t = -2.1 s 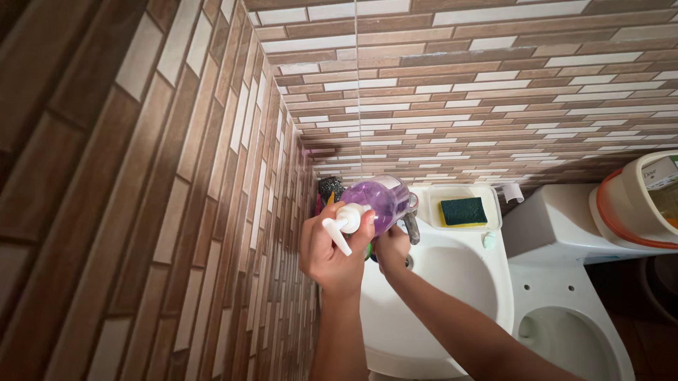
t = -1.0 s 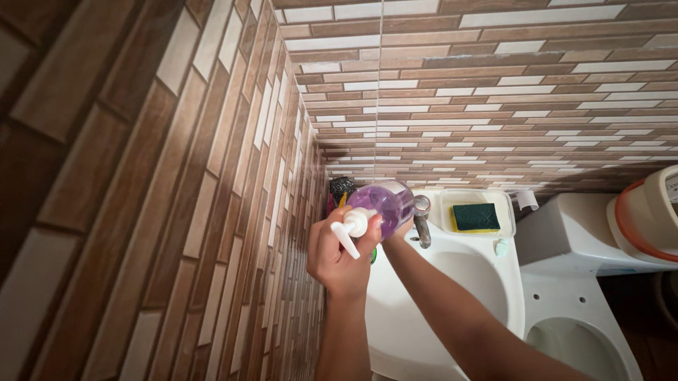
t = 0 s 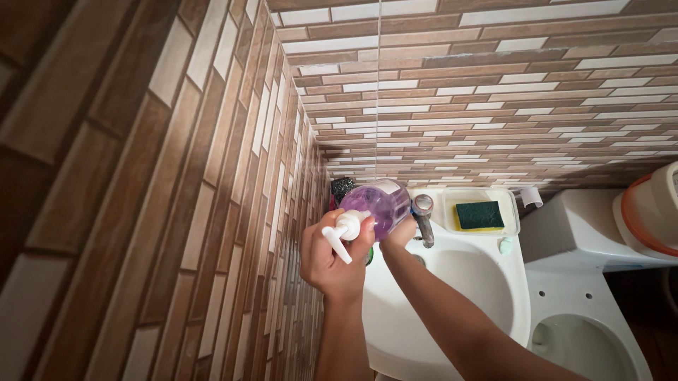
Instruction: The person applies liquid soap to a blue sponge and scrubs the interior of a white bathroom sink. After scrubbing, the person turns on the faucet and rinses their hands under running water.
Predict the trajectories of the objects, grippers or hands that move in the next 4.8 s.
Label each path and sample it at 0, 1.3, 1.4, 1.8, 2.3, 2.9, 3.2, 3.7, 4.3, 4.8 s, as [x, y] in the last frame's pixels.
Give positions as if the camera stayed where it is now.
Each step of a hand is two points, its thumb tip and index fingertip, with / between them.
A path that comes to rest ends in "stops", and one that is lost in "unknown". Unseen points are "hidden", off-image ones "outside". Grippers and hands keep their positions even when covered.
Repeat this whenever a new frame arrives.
purple pump soap bottle: [371, 211] [369, 212] [367, 210] [366, 212] [378, 205] [380, 201] [385, 199] [386, 198] [395, 197] [392, 193]
blue scrub brush: hidden hidden hidden hidden hidden [392, 225] [391, 226] [391, 230] [400, 255] [404, 257]
left hand: [372, 218]/[343, 212] [369, 220]/[339, 214] [366, 218]/[336, 213] [366, 220]/[336, 214] [383, 209]/[354, 202] [391, 197]/[370, 191] [396, 193]/[377, 187] [398, 188]/[379, 183] [409, 183]/[388, 177] [407, 178]/[388, 175]
right hand: [387, 203]/[392, 205] [378, 193]/[377, 188] [392, 193]/[391, 189] [366, 199]/[363, 195] [378, 206]/[380, 203] [388, 225]/[385, 229] [387, 226]/[392, 224] [388, 233]/[384, 232] [399, 261]/[395, 265] [406, 263]/[401, 260]

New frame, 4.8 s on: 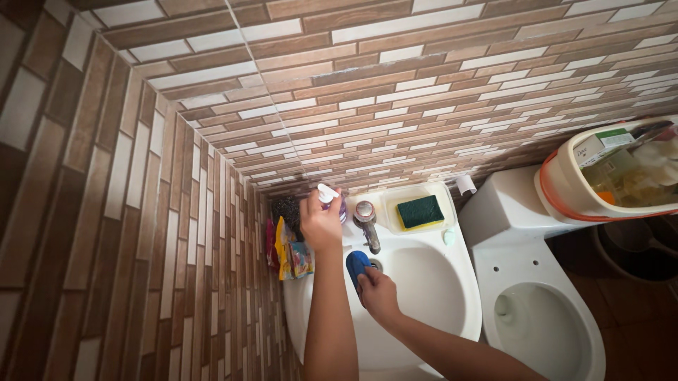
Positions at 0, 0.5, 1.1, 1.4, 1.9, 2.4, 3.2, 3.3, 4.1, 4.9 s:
blue scrub brush: [358, 269] [356, 271] [360, 278] [362, 278] [366, 278] [366, 279] [398, 291] [400, 290] [371, 329] [328, 316]
green dish soap bottle with red cap: hidden hidden hidden hidden [318, 224] [324, 234] [330, 234] [329, 237] [322, 249] [322, 249]
left hand: [341, 192]/[321, 192] [335, 191]/[315, 190] [344, 199]/[313, 192] [346, 199]/[315, 190] [323, 203]/[311, 193] [322, 236]/[318, 216] [335, 230]/[310, 216] [334, 241]/[307, 228] [318, 357]/[301, 345] outside
right hand: [360, 275]/[356, 272] [359, 278]/[357, 275] [365, 284]/[361, 285] [366, 284]/[364, 284] [368, 283]/[365, 281] [371, 284]/[369, 282] [399, 307]/[395, 289] [401, 307]/[396, 289] [377, 343]/[377, 320] [335, 324]/[330, 305]

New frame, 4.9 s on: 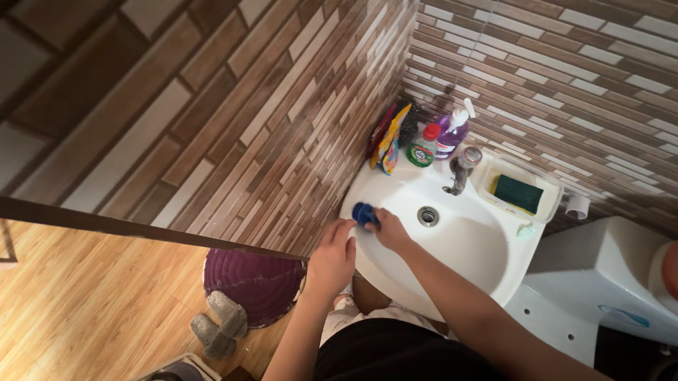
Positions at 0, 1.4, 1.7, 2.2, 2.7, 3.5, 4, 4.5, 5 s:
blue scrub brush: [366, 216] [375, 204] [372, 221] [379, 215] [381, 202] [376, 207] [382, 198] [378, 212] [382, 241]
right hand: [368, 225]/[373, 211] [375, 213]/[381, 200] [375, 231]/[378, 220] [381, 225]/[383, 217] [383, 211]/[387, 203] [378, 217]/[381, 209] [385, 206]/[389, 199] [382, 221]/[389, 211] [378, 238]/[384, 227]

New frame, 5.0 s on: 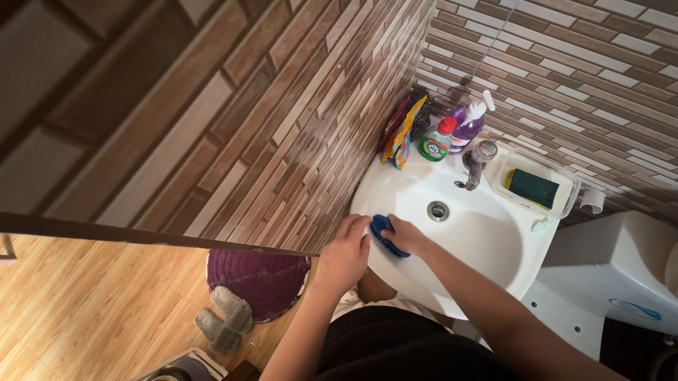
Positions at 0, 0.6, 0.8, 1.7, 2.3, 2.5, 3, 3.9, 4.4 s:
blue scrub brush: [387, 236] [382, 241] [384, 235] [386, 247] [393, 255] [393, 254] [394, 255] [399, 254] [402, 263]
left hand: [368, 239]/[368, 219] [370, 236]/[370, 216] [367, 235]/[369, 215] [368, 236]/[371, 218] [373, 236]/[375, 218] [375, 237]/[378, 219] [376, 238]/[380, 220] stops
right hand: [383, 232]/[389, 222] [374, 231]/[381, 229] [377, 224]/[386, 222] [378, 239]/[381, 237] [383, 247]/[385, 236] [382, 246]/[386, 241] [382, 248]/[385, 243] [389, 247]/[395, 239] [392, 258]/[395, 249]

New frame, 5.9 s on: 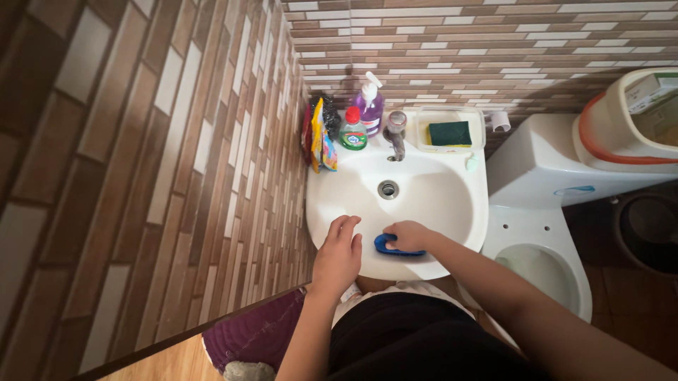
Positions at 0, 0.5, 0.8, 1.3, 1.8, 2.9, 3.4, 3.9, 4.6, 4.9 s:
blue scrub brush: [396, 246] [403, 245] [414, 252] [411, 249] [411, 245] [428, 246] [426, 243] [450, 231] [466, 226] [462, 208]
left hand: [360, 237]/[356, 220] [370, 233]/[368, 216] [370, 233]/[368, 216] [374, 232]/[372, 215] [377, 232]/[375, 216] [384, 228]/[384, 211] [387, 226]/[387, 209] stops
right hand: [388, 246]/[386, 235] [396, 249]/[393, 236] [406, 255]/[400, 243] [403, 251]/[400, 238] [408, 248]/[408, 240] [428, 250]/[422, 236] [431, 246]/[424, 239] [439, 231]/[442, 232] [447, 231]/[446, 233] [447, 217]/[447, 213]

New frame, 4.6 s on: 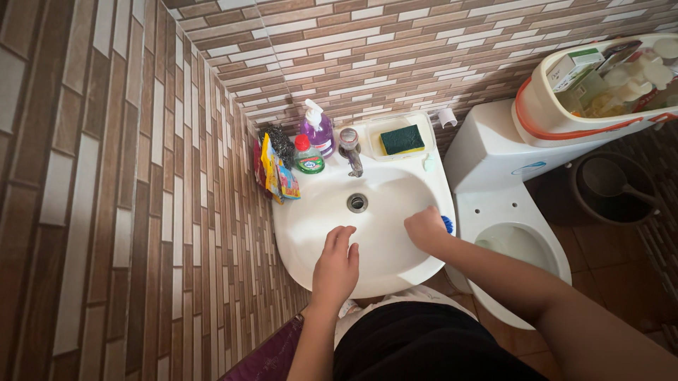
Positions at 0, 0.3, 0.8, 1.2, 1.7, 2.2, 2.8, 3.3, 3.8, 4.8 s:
blue scrub brush: [439, 223] [431, 207] [431, 204] [435, 211] [433, 204] [421, 189] [418, 187] [409, 184] [413, 186] [401, 181]
left hand: [355, 246]/[353, 229] [357, 244]/[354, 227] [357, 244]/[354, 228] [355, 244]/[353, 227] [354, 244]/[351, 227] [350, 247]/[347, 231] [349, 249]/[346, 232] [346, 250]/[343, 233] [345, 249]/[341, 233] [340, 249]/[336, 233]
right hand: [422, 232]/[422, 234] [419, 218]/[418, 215] [419, 216]/[416, 211] [426, 225]/[422, 218] [421, 218]/[418, 214] [411, 204]/[405, 192] [408, 201]/[403, 187] [402, 201]/[394, 186] [407, 205]/[398, 189] [396, 199]/[385, 187]

